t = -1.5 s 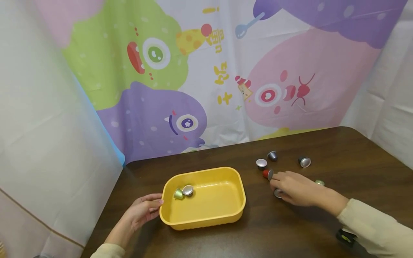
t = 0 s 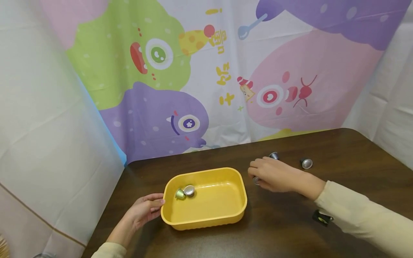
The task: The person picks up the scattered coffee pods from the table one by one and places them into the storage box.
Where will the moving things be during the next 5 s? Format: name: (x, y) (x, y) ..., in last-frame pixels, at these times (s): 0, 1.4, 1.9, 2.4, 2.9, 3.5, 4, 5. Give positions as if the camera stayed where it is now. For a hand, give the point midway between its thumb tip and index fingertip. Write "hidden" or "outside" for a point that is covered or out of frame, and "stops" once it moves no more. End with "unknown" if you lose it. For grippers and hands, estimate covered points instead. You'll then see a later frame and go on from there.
pale coffee pod with silver lid: (256, 181) (227, 173) (220, 173) (212, 173) (207, 173) (197, 178) (199, 189) (199, 191)
right hand: (251, 178) (222, 171) (215, 171) (209, 170) (204, 172) (196, 176) (197, 184) (196, 183)

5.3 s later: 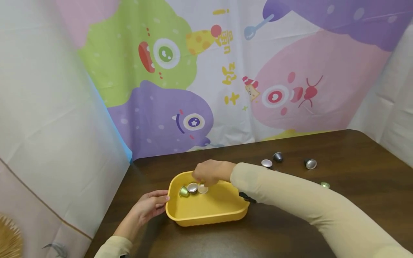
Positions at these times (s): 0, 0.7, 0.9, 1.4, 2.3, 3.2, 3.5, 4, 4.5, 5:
blue coffee pod: (308, 186) (308, 186) (308, 186) (308, 186) (308, 186) (308, 186) (308, 186) (306, 188) (305, 188) (299, 186)
right hand: (202, 181) (214, 179) (217, 179) (227, 178) (260, 176) (287, 178) (293, 181) (295, 188) (295, 188) (287, 185)

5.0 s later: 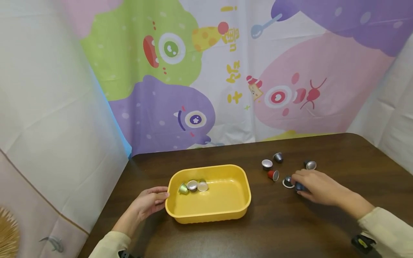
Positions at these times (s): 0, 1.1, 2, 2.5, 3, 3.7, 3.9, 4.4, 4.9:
blue coffee pod: (300, 186) (287, 182) (268, 177) (259, 176) (248, 172) (234, 172) (230, 171) (220, 171) (212, 175)
right hand: (288, 185) (277, 181) (260, 177) (251, 176) (239, 172) (227, 171) (223, 171) (214, 171) (208, 175)

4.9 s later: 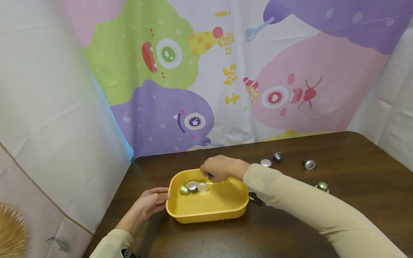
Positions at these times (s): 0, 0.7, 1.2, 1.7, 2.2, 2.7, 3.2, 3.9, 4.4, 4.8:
blue coffee pod: (210, 175) hidden hidden (212, 185) stops
right hand: (207, 175) (206, 178) (208, 179) (207, 178) (216, 177) (224, 176) (234, 176) (260, 171) (272, 173) (276, 178)

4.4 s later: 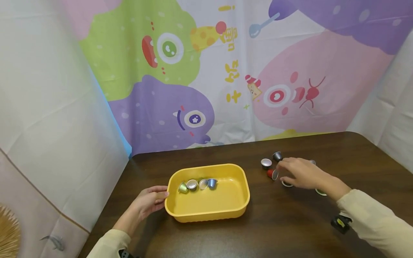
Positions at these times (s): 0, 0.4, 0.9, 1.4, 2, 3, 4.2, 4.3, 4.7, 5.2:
dark coffee pod with wide silver rim: (286, 183) (286, 183) (287, 181) (286, 180) (284, 178) (274, 175) (257, 169) (254, 168) (240, 168) (228, 169)
right hand: (273, 173) (277, 177) (278, 179) (277, 178) (275, 176) (267, 175) (250, 168) (247, 168) (235, 168) (223, 168)

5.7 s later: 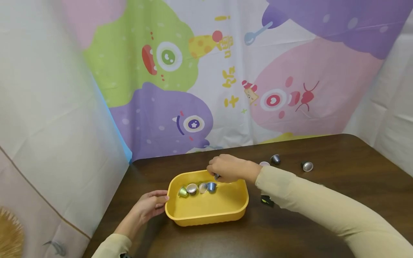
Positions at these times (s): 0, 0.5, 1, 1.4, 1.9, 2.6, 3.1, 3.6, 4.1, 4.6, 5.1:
dark coffee pod with wide silver rim: (217, 176) (204, 180) (191, 190) (183, 193) (184, 196) (188, 202) stops
right hand: (214, 175) (203, 180) (192, 186) (183, 193) (181, 193) (186, 190) (199, 182) (214, 179) (225, 177) (236, 176) (251, 179)

